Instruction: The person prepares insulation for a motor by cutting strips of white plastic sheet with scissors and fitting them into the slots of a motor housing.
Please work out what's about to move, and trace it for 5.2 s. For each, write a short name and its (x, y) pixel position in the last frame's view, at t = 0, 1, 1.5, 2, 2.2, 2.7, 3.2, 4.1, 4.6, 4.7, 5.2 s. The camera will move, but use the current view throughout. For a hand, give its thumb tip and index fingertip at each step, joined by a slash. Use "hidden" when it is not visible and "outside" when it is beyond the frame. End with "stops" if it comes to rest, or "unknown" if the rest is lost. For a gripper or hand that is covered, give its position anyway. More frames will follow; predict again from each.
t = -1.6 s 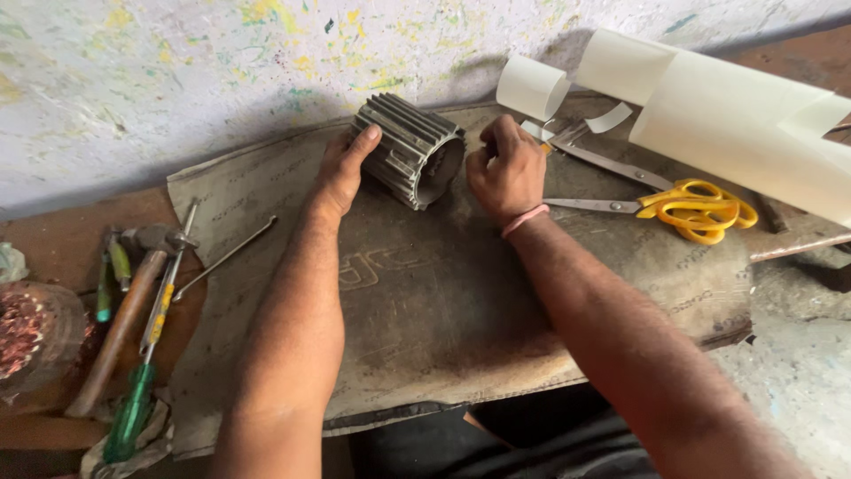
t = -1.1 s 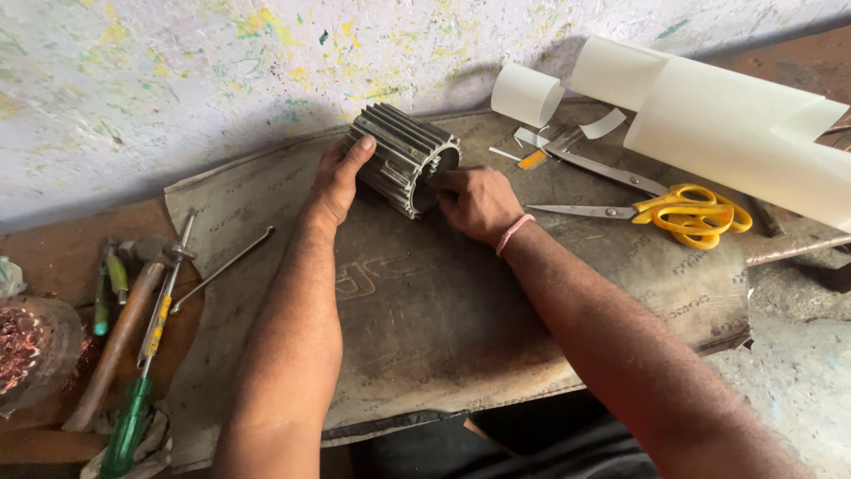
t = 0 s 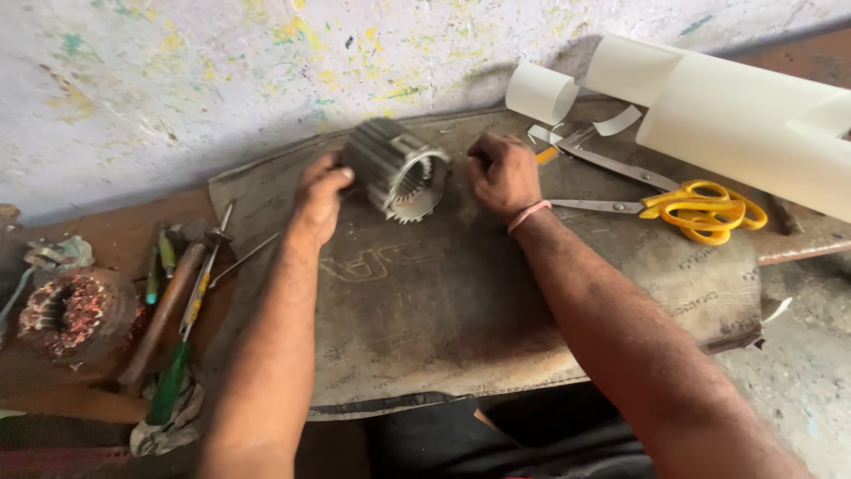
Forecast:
ribbed metal motor housing: (398, 169) (419, 169) (405, 174) (419, 153) (418, 154) (423, 156) (422, 155) (422, 153) (427, 157) (430, 153) (423, 145)
smaller yellow-handled scissors: (640, 209) (640, 209) (640, 209) (640, 209) (640, 209) (640, 209) (640, 209) (640, 209) (629, 217) (615, 213) (480, 205)
left hand: (352, 174)/(360, 158) (411, 126)/(379, 111) (355, 152)/(362, 162) (372, 127)/(373, 156) (366, 127)/(382, 129) (374, 127)/(385, 131) (374, 129)/(389, 127) (370, 128)/(386, 127) (447, 170)/(403, 105) (458, 183)/(412, 107) (439, 157)/(398, 99)
right hand: (474, 160)/(473, 154) (452, 159)/(452, 139) (458, 186)/(452, 170) (470, 161)/(465, 141) (451, 176)/(458, 143) (444, 180)/(469, 156) (446, 183)/(466, 156) (472, 176)/(487, 144) (601, 215)/(580, 196) (571, 212)/(547, 192) (482, 210)/(466, 189)

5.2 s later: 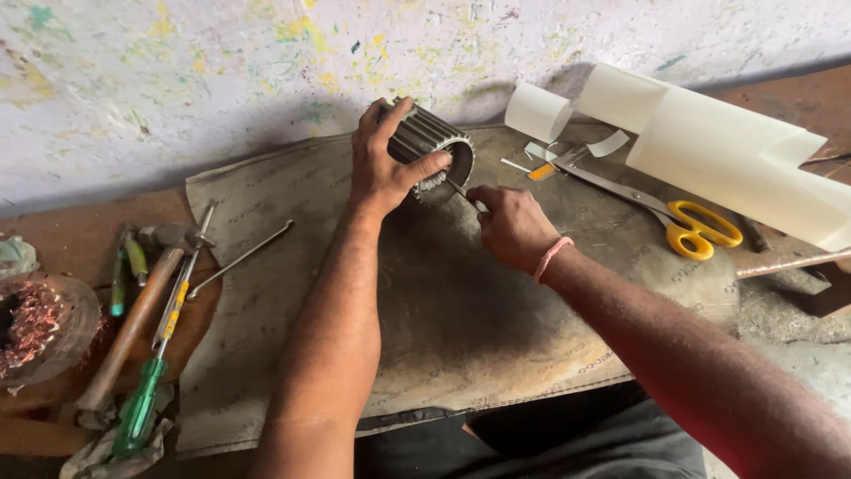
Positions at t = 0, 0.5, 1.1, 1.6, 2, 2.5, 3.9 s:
ribbed metal motor housing: (428, 149) (423, 151) (427, 153) (432, 151) (425, 155) (429, 155) (441, 161)
smaller yellow-handled scissors: (484, 209) (473, 207) (503, 225) (516, 225) (579, 240) (587, 228) (612, 227)
small curled white plastic sheet: (539, 112) (539, 112) (539, 112) (539, 112) (539, 112) (539, 112) (556, 169)
left hand: (447, 161)/(406, 102) (446, 162)/(404, 103) (456, 169)/(415, 108) (454, 167)/(413, 108) (440, 155)/(402, 100) (444, 184)/(416, 108) (518, 208)/(522, 132)
right hand: (485, 214)/(469, 194) (476, 214)/(460, 193) (466, 229)/(469, 213) (482, 227)/(476, 208) (504, 220)/(511, 210) (588, 243)/(601, 226) (601, 231)/(623, 203)

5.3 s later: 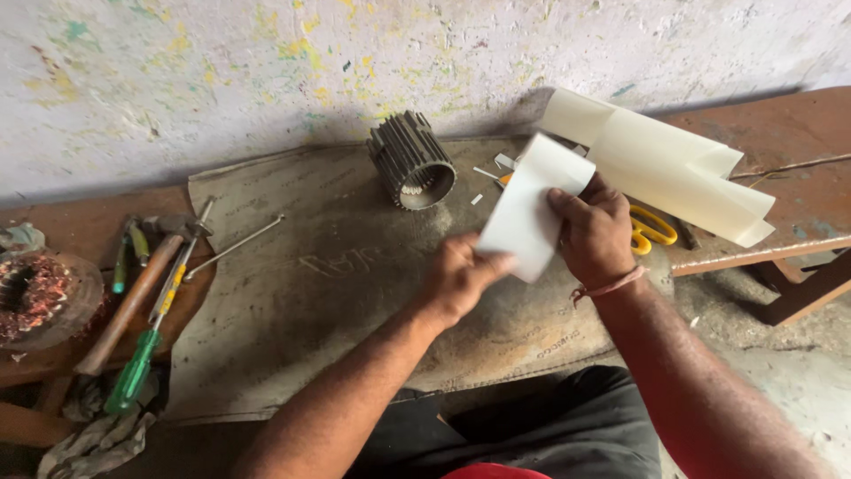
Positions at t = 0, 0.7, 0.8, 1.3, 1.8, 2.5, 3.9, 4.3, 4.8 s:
large yellow-handled scissors: (625, 218) (606, 204) (606, 206) (587, 248) (540, 208) (606, 161) (512, 210) stops
small curled white plastic sheet: (535, 206) (474, 179) (479, 186) (486, 139) (526, 89) (504, 179) (447, 139) stops
left hand: (515, 265)/(517, 242) (455, 200)/(459, 180) (459, 201)/(463, 181) (480, 158)/(476, 135) (508, 112)/(505, 64) (488, 167)/(499, 157) (475, 117)/(475, 111) stops
right hand: (556, 194)/(549, 174) (634, 232)/(628, 213) (639, 231)/(629, 209) (600, 311)/(581, 279) (554, 270)/(536, 234) (556, 221)/(584, 172) (516, 282)/(501, 220) (502, 284)/(499, 219) (503, 284)/(500, 222)

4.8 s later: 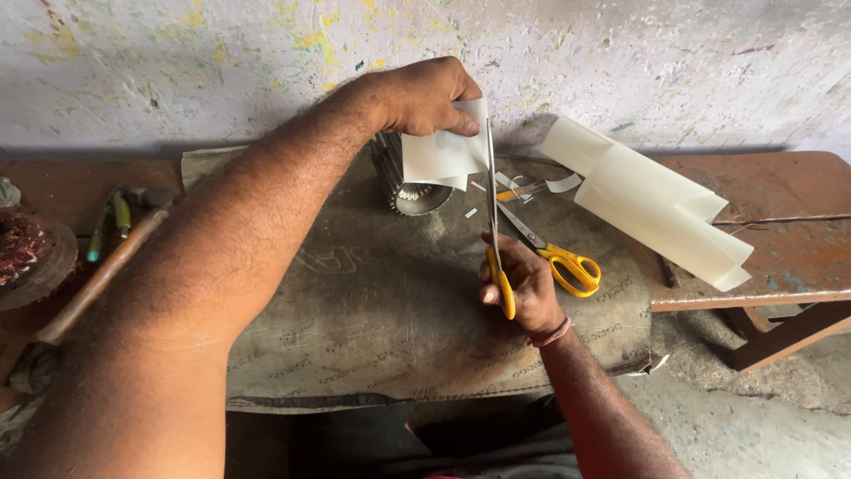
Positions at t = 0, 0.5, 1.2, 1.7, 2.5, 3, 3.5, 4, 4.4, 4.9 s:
large yellow-handled scissors: (495, 224) (494, 223) (498, 223) (497, 223) (498, 225) (527, 216) (509, 217) stops
small curled white plastic sheet: (445, 150) (447, 149) (452, 167) (449, 168) (452, 174) (503, 75) (497, 72) (513, 109) (513, 124) (511, 128)
left hand: (476, 132)/(476, 128) (477, 133)/(476, 128) (485, 150)/(480, 135) (482, 148)/(472, 145) (483, 155)/(479, 149) (498, 50)/(487, 51) (486, 70)/(490, 70) (496, 117)/(493, 94) (499, 133)/(495, 108) (496, 137)/(491, 109)
right hand: (482, 298)/(485, 236) (480, 295)/(483, 239) (477, 292)/(485, 237) (475, 290)/(485, 239) (474, 288)/(485, 244) (508, 280)/(503, 232) (504, 280)/(489, 236) (496, 283)/(488, 235) (487, 282)/(487, 235) (484, 283)/(486, 236)

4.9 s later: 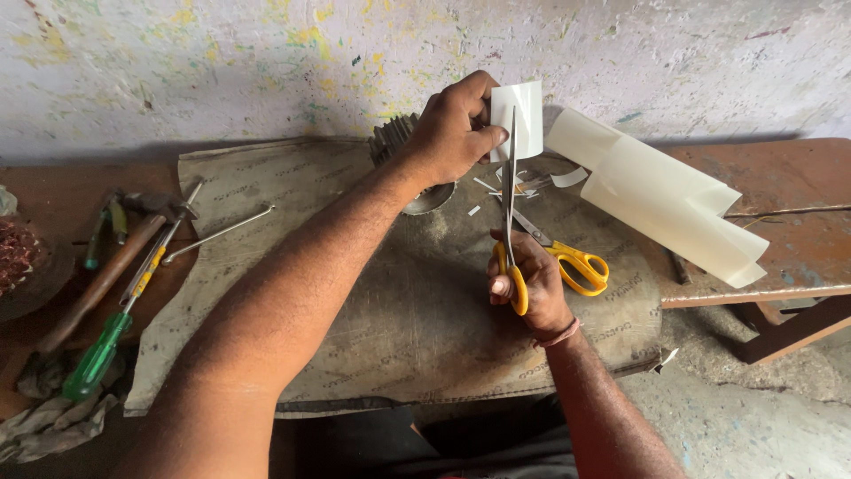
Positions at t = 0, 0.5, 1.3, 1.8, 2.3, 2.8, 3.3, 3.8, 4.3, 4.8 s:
large yellow-handled scissors: (509, 217) (508, 217) (509, 218) (511, 215) (510, 217) (508, 219) (506, 219) (553, 214) (566, 211) (513, 223)
small curled white plastic sheet: (517, 121) (516, 122) (517, 121) (517, 140) (513, 142) (516, 145) (525, 147) (513, 129) (479, 117) (500, 57)
narrow white plastic strip: hidden hidden hidden hidden hidden hidden (488, 158) (498, 207) (506, 247) hidden
left hand: (501, 131)/(496, 102) (501, 130)/(495, 104) (500, 131)/(495, 106) (502, 153)/(499, 127) (500, 145)/(496, 130) (498, 128)/(484, 133) (498, 131)/(488, 134) (502, 126)/(492, 129) (507, 168)/(506, 159) (495, 71)/(499, 55)
right hand: (491, 283)/(492, 234) (490, 283)/(492, 234) (486, 283)/(491, 236) (497, 283)/(495, 233) (490, 286)/(494, 237) (494, 291)/(491, 241) (493, 287)/(491, 243) (537, 284)/(521, 230) (549, 271)/(535, 226) (515, 296)/(495, 239)

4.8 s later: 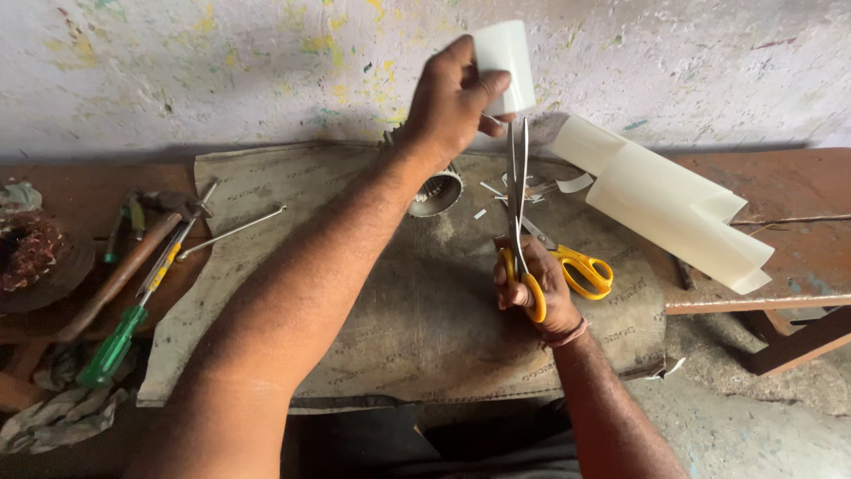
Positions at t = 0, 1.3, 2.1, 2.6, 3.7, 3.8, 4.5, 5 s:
large yellow-handled scissors: (516, 226) (516, 224) (514, 222) (512, 222) (513, 224) (510, 223) (509, 224) (563, 216)
small curled white plastic sheet: (504, 67) (517, 129) (515, 129) (517, 128) (521, 158) (522, 158) (529, 161) (474, 137)
narrow white plastic strip: hidden hidden hidden hidden hidden hidden (495, 171) (499, 210)
left hand: (500, 79)/(504, 65) (509, 142)/(507, 111) (505, 143)/(502, 110) (503, 142)/(500, 108) (505, 147)/(503, 150) (500, 148)/(498, 149) (501, 147)/(495, 149) (514, 177)/(503, 174)
right hand: (516, 297)/(498, 242) (497, 289)/(498, 238) (496, 289)/(495, 239) (491, 289)/(496, 241) (494, 289)/(495, 243) (495, 289)/(495, 244) (496, 289)/(494, 246) (562, 265)/(538, 226)

